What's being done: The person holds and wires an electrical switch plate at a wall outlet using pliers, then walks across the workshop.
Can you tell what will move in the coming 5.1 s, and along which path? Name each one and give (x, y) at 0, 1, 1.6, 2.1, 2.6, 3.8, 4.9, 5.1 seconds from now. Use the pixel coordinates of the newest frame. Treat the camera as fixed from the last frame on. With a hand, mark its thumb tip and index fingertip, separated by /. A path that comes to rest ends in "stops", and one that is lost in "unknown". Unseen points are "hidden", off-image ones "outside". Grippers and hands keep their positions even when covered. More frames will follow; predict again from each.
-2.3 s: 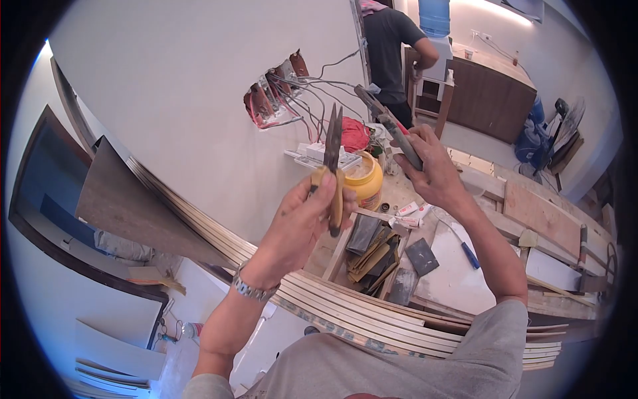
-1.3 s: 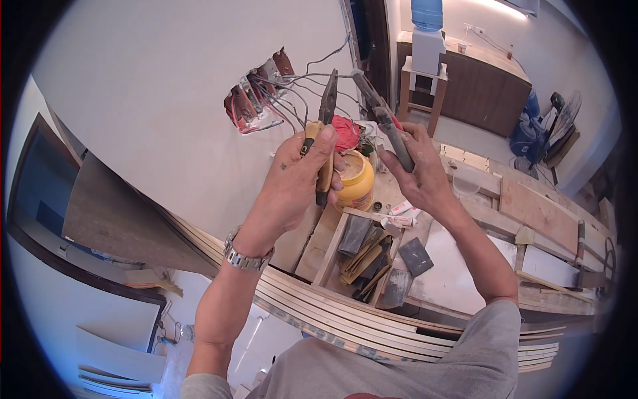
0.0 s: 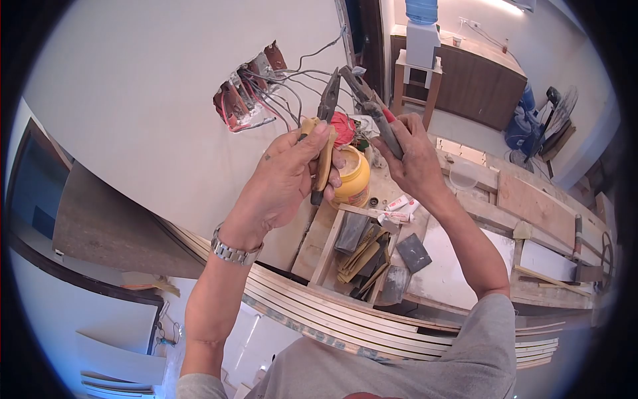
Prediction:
yellow-handled needle-nose pliers: (322, 124) (322, 124) (322, 129) (334, 135) (318, 139) (318, 137) (307, 140) (303, 140)
red and black combination pliers: (375, 110) (361, 97) (372, 105) (367, 112) (391, 106) (387, 116) (363, 120) (359, 123)
left hand: (316, 121)/(337, 144) (323, 125)/(334, 146) (329, 138)/(333, 152) (344, 141)/(349, 157) (335, 153)/(326, 168) (321, 142)/(328, 159) (326, 160)/(315, 172) (320, 158)/(311, 171)
right hand: (377, 143)/(385, 122) (379, 132)/(373, 107) (389, 152)/(368, 127) (390, 150)/(379, 117) (387, 154)/(376, 126) (390, 157)/(366, 120) (371, 151)/(355, 153) (356, 155)/(347, 152)

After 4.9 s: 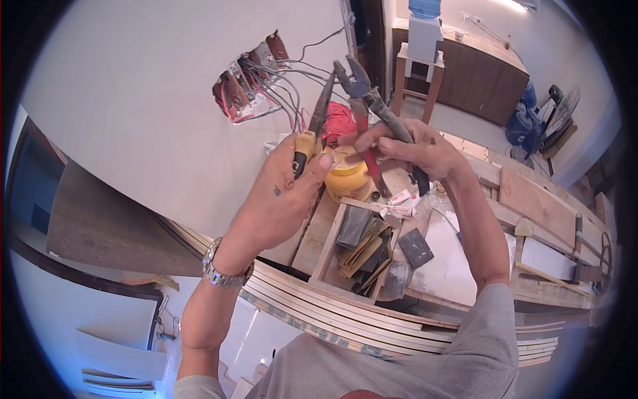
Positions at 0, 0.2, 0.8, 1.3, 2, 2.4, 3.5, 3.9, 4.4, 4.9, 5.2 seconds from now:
yellow-handled needle-nose pliers: (313, 132) (308, 132) (320, 131) (330, 139) (317, 145) (319, 141) (320, 142) (315, 142) (317, 144) stops
red and black combination pliers: (371, 112) (366, 115) (378, 114) (369, 110) (409, 108) (395, 115) (377, 121) (391, 127) (371, 135) stops
left hand: (333, 153)/(321, 166) (326, 151)/(317, 164) (337, 145)/(335, 161) (330, 141)/(339, 159) (332, 162)/(324, 172) (319, 149)/(329, 162) (318, 144)/(331, 162) (339, 157)/(329, 170) (335, 162)/(316, 159) (343, 158)/(332, 167) (343, 154)/(334, 174)
right hand: (379, 144)/(362, 146) (363, 148)/(353, 145) (365, 142)/(379, 134) (367, 135)/(380, 112) (413, 115)/(395, 119) (385, 152)/(377, 127) (374, 157)/(377, 136) (386, 158)/(388, 149) (368, 175)/(381, 163) (368, 164)/(378, 166) (367, 166)/(378, 162)

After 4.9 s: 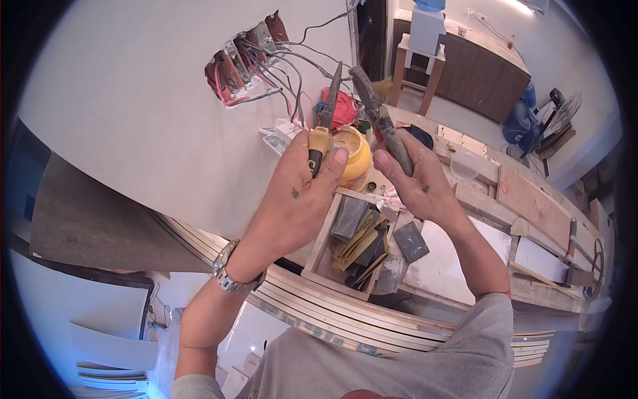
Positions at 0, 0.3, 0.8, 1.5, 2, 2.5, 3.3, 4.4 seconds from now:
yellow-handled needle-nose pliers: (324, 130) (323, 128) (323, 125) (320, 120) (327, 126) (326, 141) (329, 195) (302, 232)
red and black combination pliers: (382, 120) (377, 122) (380, 118) (381, 117) (371, 95) (364, 113) (430, 123) (369, 225)
left hand: (348, 149)/(333, 157) (350, 144)/(337, 165) (337, 138)/(336, 158) (336, 134)/(333, 153) (328, 130)/(338, 148) (337, 151)/(334, 165) (335, 217)/(338, 219) (298, 250)/(291, 237)
right hand: (373, 156)/(382, 158) (371, 158)/(382, 154) (373, 157)/(391, 145) (372, 156)/(386, 140) (376, 121)/(379, 98) (381, 145)/(376, 118) (436, 152)/(430, 134) (370, 243)/(366, 224)

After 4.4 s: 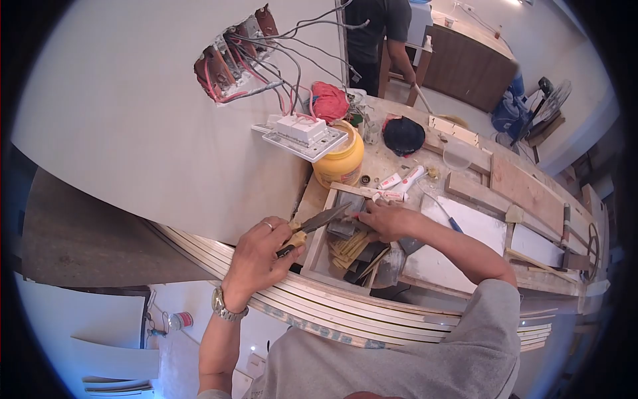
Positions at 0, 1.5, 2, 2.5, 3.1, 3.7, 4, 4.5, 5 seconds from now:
yellow-handled needle-nose pliers: (302, 231) (305, 238) (345, 196) (341, 200) (332, 203) stops
white electrical switch plate: (301, 136) (301, 136) (301, 136) (301, 136) (304, 131) (298, 136) (295, 138) (290, 142) (286, 140)
left hand: (299, 250)/(290, 237) (303, 254)/(293, 242) (336, 218)/(337, 200) (331, 210)/(324, 195) (302, 144)/(319, 118) (275, 146)/(300, 124) (269, 147)/(299, 125) (254, 148)/(298, 134) (277, 138)/(296, 130)
right hand: (369, 237)/(364, 218) (299, 27)/(271, 21) (308, 50)/(302, 51) (308, 61)/(304, 62) (298, 72)/(295, 67) (308, 78)/(306, 72) (305, 78)/(304, 75) (304, 80)/(303, 77) (308, 69)/(305, 67)

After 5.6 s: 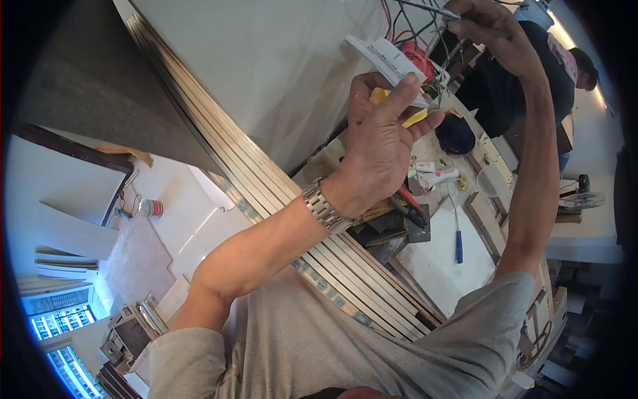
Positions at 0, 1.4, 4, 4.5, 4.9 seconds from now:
left hand: (412, 80)/(393, 78) (377, 64)/(394, 65) (375, 73)/(398, 93) (371, 72)/(391, 63) (378, 67)/(395, 65)
right hand: (453, 25)/(451, 20) (435, 40)/(422, 30) (425, 31)/(412, 27) (446, 38)/(436, 25) (438, 36)/(432, 31)

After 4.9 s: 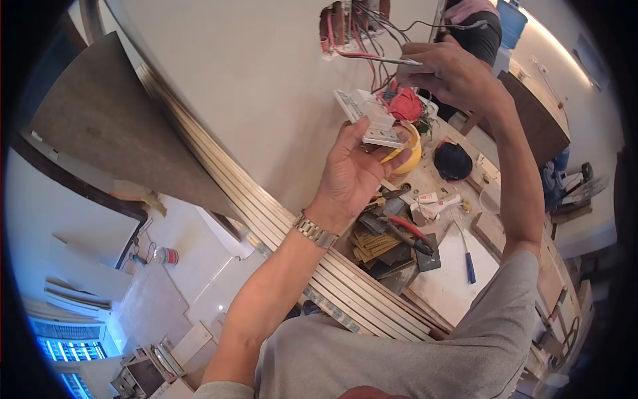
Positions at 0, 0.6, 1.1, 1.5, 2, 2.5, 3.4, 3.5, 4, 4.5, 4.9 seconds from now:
white electrical switch plate: (369, 117) (369, 117) (368, 117) (367, 116) (366, 116) (367, 116) (368, 118) (367, 118) (372, 119) (386, 116) (386, 116)
right hand: (410, 79)/(405, 75) (408, 85)/(397, 78) (406, 85)/(397, 78) (406, 84)/(396, 77) (408, 84)/(398, 76) (406, 85)/(396, 76) (415, 81)/(408, 72) (418, 74)/(414, 68) (438, 63)/(432, 55) (454, 81)/(447, 69) (450, 214)/(449, 207)

